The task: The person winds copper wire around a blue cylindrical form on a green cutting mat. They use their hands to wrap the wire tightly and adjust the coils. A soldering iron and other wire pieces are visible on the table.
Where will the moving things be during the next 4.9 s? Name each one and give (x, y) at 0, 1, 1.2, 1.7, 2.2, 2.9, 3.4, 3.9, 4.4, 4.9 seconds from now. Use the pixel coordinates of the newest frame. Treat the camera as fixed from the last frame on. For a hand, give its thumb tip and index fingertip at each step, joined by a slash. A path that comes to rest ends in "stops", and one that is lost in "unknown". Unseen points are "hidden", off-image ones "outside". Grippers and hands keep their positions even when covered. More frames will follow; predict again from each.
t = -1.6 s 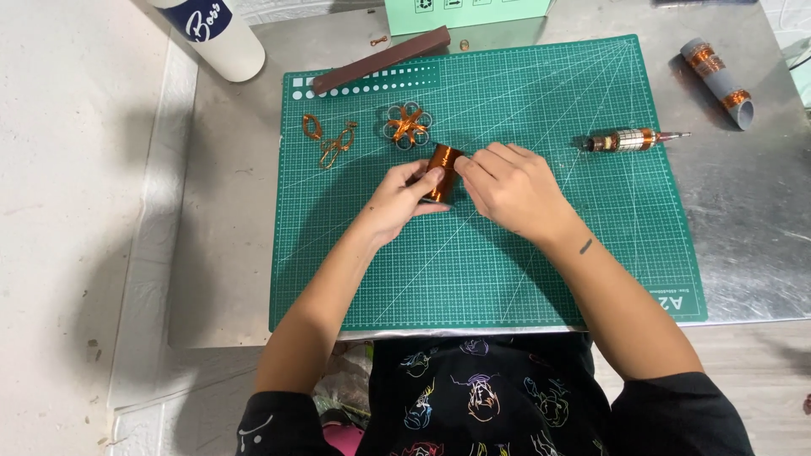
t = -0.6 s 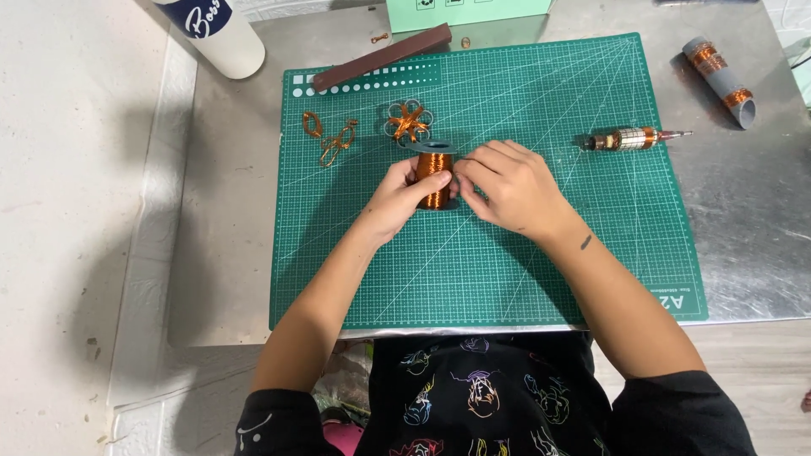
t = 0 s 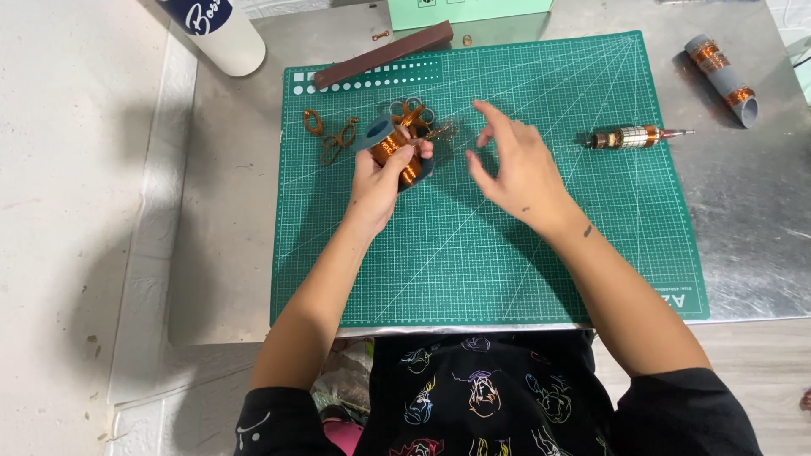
blue spool of copper wire: (394, 153) (377, 145) (390, 154) (416, 172) stops
left hand: (410, 145)/(410, 135) (380, 136)/(386, 129) (397, 144)/(401, 138) (435, 171)/(434, 156) (443, 175)/(438, 162) (443, 182)/(439, 171) (440, 183)/(435, 169) (446, 186)/(442, 171) (454, 180)/(448, 167) (445, 181)/(441, 167)
right hand: (472, 153)/(473, 103) (469, 203)/(470, 205) (478, 203)/(459, 193) (460, 181)/(447, 140) (471, 158)/(466, 129) (486, 130)/(483, 119) (469, 163)/(456, 148) (454, 189)/(447, 180) (461, 180)/(463, 180) (468, 173)/(467, 175)

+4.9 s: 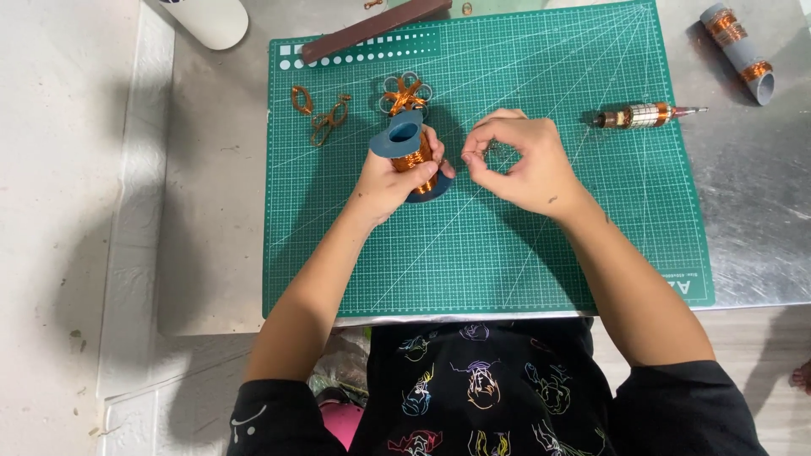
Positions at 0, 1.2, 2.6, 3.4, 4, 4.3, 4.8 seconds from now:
left hand: (442, 165)/(438, 149) (438, 157)/(437, 141) (441, 156)/(443, 143) (430, 153)/(428, 143) (441, 161)/(438, 157) (439, 169)/(444, 155) (436, 172)/(441, 164)
right hand: (466, 156)/(466, 159) (480, 137)/(480, 142) (447, 158)/(447, 162) (468, 140)/(470, 148) (450, 161)/(449, 162) (451, 166)/(450, 169) (453, 170)/(454, 172)

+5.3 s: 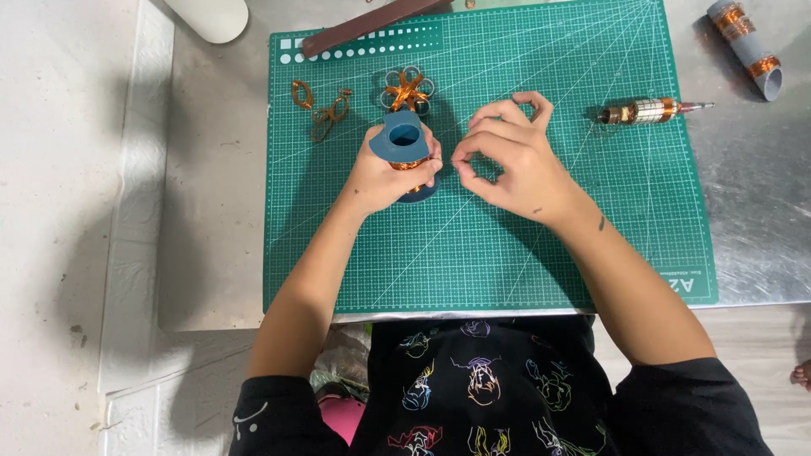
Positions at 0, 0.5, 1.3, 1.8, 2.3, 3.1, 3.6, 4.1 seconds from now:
right hand: (455, 160)/(460, 163) (449, 166)/(454, 170) (463, 145)/(465, 146) (468, 148)/(470, 152) (453, 175)/(453, 168) (454, 178)/(454, 173) (462, 158)/(457, 158) (457, 157)/(454, 161)

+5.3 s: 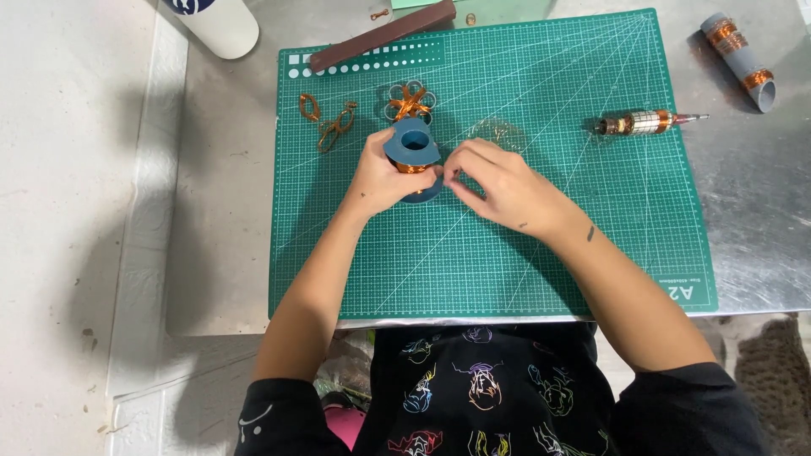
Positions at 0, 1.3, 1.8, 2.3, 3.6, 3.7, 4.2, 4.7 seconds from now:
blue spool of copper wire: (414, 160) (435, 155) (427, 156) (414, 157) (408, 162) (408, 162) (406, 160) (399, 154)
left hand: (437, 170)/(432, 156) (451, 172)/(447, 148) (450, 164)/(446, 143) (440, 167)/(445, 152) (435, 175)/(434, 169) (436, 174)/(435, 167) (431, 169)/(432, 162) (425, 157)/(425, 153)
right hand: (450, 181)/(447, 182) (462, 163)/(468, 159) (459, 160)/(456, 167) (478, 147)/(474, 157) (479, 130)/(468, 122) (475, 141)/(465, 128) (491, 121)/(485, 122) (517, 96)/(514, 99)

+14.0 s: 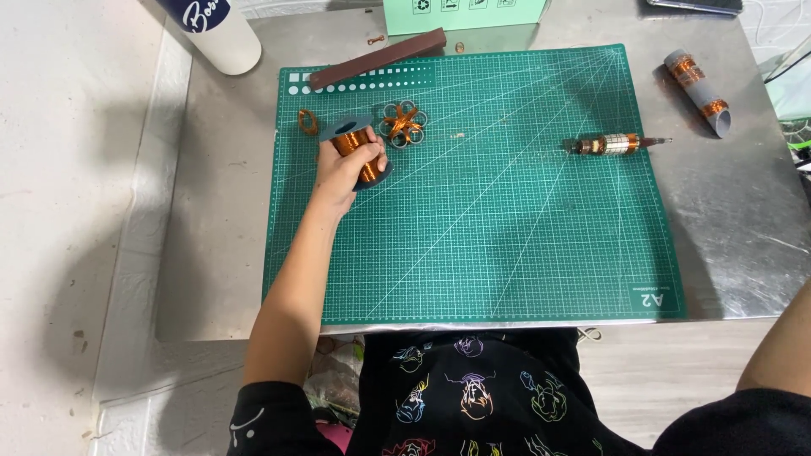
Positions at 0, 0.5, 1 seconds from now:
blue spool of copper wire: (359, 153) (349, 147) (310, 138)
left hand: (382, 149)/(375, 145) (374, 138)/(367, 136) (333, 116)/(337, 129)

